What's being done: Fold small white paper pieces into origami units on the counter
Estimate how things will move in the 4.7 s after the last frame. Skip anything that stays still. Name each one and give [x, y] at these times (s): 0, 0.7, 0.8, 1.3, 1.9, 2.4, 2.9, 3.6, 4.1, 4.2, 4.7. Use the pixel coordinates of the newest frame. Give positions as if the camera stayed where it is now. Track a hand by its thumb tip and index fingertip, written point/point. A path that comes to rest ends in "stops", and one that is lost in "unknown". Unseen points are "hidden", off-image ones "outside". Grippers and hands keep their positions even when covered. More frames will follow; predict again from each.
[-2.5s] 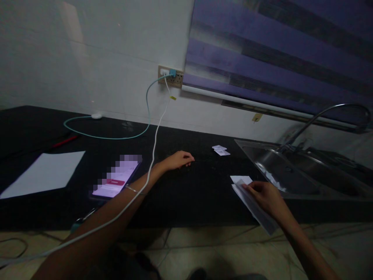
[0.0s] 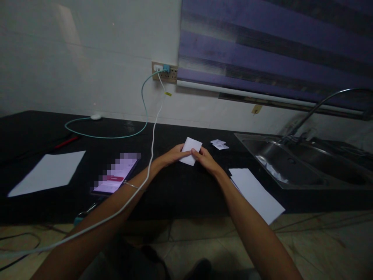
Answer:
left hand: [195, 153]/[194, 150] [193, 152]/[191, 146] [193, 152]/[192, 146] [188, 153]/[188, 153] [189, 154]/[187, 154] [189, 155]/[184, 158] [189, 152]/[183, 159] [187, 146]/[185, 153] [183, 140]/[185, 150] [183, 139]/[184, 150] [185, 149]/[184, 151]
right hand: [192, 149]/[189, 148] [193, 148]/[197, 149] [193, 149]/[196, 149] [193, 148]/[196, 148] [192, 149]/[194, 148] [195, 147]/[198, 146] [195, 149]/[196, 148] [193, 153]/[194, 151] [193, 153]/[194, 152] [193, 153]/[195, 151] [195, 150]/[197, 148]

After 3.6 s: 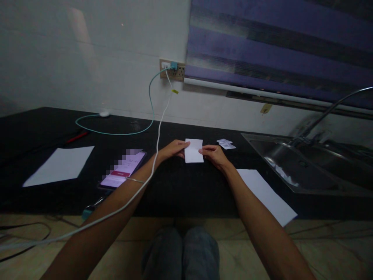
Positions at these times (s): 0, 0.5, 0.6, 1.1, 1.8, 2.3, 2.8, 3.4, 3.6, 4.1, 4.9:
left hand: [194, 144]/[191, 151] [189, 139]/[190, 149] [189, 137]/[190, 149] [191, 148]/[190, 150] [188, 139]/[193, 146] [196, 153]/[191, 159] [196, 152]/[190, 158] [196, 152]/[190, 159] [196, 153]/[189, 160] [198, 152]/[190, 161] [197, 149]/[189, 160]
right hand: [199, 151]/[200, 150] [199, 152]/[200, 151] [199, 152]/[200, 150] [201, 148]/[203, 146] [201, 147]/[201, 144] [202, 146]/[200, 142] [197, 149]/[198, 154] [198, 149]/[198, 151] stops

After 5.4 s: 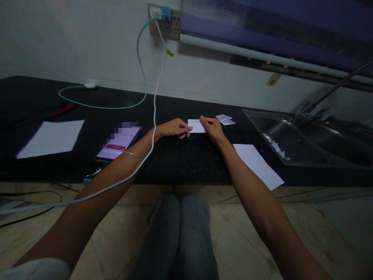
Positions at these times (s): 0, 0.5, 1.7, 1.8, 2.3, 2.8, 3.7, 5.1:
small white paper piece: [196, 126] [196, 127] [191, 121] [192, 121] [191, 122] [190, 122] [191, 121] [197, 126]
left hand: [195, 129]/[184, 138] [195, 128]/[186, 136] [194, 122]/[190, 133] [192, 117]/[190, 131] [192, 120]/[190, 129] [192, 122]/[190, 129] [189, 121]/[191, 125] [195, 125]/[189, 133]
right hand: [200, 118]/[201, 128] [198, 118]/[201, 128] [189, 132]/[190, 120] [188, 132]/[189, 121] [188, 132]/[189, 123] [190, 130]/[190, 126] [193, 123]/[194, 125] [195, 119]/[201, 113]

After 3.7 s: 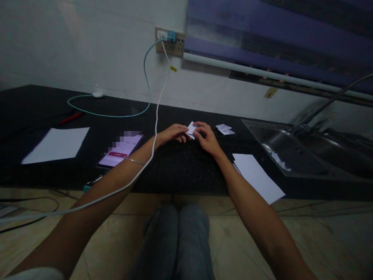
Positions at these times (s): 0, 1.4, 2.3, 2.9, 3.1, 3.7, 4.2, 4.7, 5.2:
small white paper piece: [191, 130] [197, 136] [196, 135] [195, 137] [195, 137] [194, 132] [196, 128] [194, 128] [191, 133]
left hand: [190, 130]/[192, 134] [195, 134]/[189, 142] [194, 131]/[188, 140] [197, 133]/[192, 141] [196, 133]/[192, 141] [194, 131]/[189, 138] [192, 125]/[183, 139] [189, 119]/[189, 134] [191, 131]/[190, 136]
right hand: [193, 132]/[194, 134] [196, 128]/[202, 123] [196, 131]/[197, 129] [195, 132]/[197, 132] [194, 131]/[197, 131] [193, 134]/[192, 132] [196, 131]/[195, 131] [199, 131]/[195, 129] [193, 136]/[194, 122]

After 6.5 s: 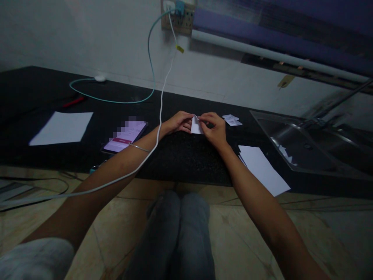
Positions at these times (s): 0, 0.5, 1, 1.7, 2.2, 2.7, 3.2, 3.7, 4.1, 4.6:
small white paper piece: [196, 125] [196, 128] [194, 127] [196, 127] [197, 127] [197, 128] [198, 129] [198, 131] [199, 135] [198, 125]
left hand: [196, 117]/[198, 122] [195, 119]/[193, 122] [193, 120]/[192, 122] [197, 117]/[194, 122] [198, 117]/[197, 123] [199, 118]/[197, 124] [199, 123]/[197, 130] [200, 126]/[199, 133] [203, 130]/[199, 137] [203, 124]/[199, 130]
right hand: [200, 121]/[196, 119] [199, 124]/[194, 122] [194, 130]/[190, 130] [197, 122]/[197, 117] [195, 126]/[197, 125] [196, 126]/[198, 124] [197, 125]/[199, 125] [199, 120]/[199, 125] [200, 121]/[202, 129] [200, 120]/[201, 128]

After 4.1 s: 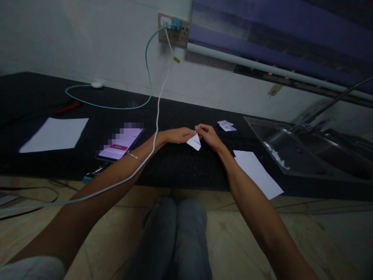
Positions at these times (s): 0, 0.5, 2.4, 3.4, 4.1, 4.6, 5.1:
small white paper piece: [195, 141] [193, 131] [189, 135] [193, 127] [190, 121] [188, 125] [190, 127]
left hand: [199, 136]/[195, 143] [198, 130]/[195, 136] [194, 127]/[189, 131] [193, 132]/[191, 135] [188, 126]/[185, 130] [189, 129]/[189, 130] [193, 130]/[190, 132]

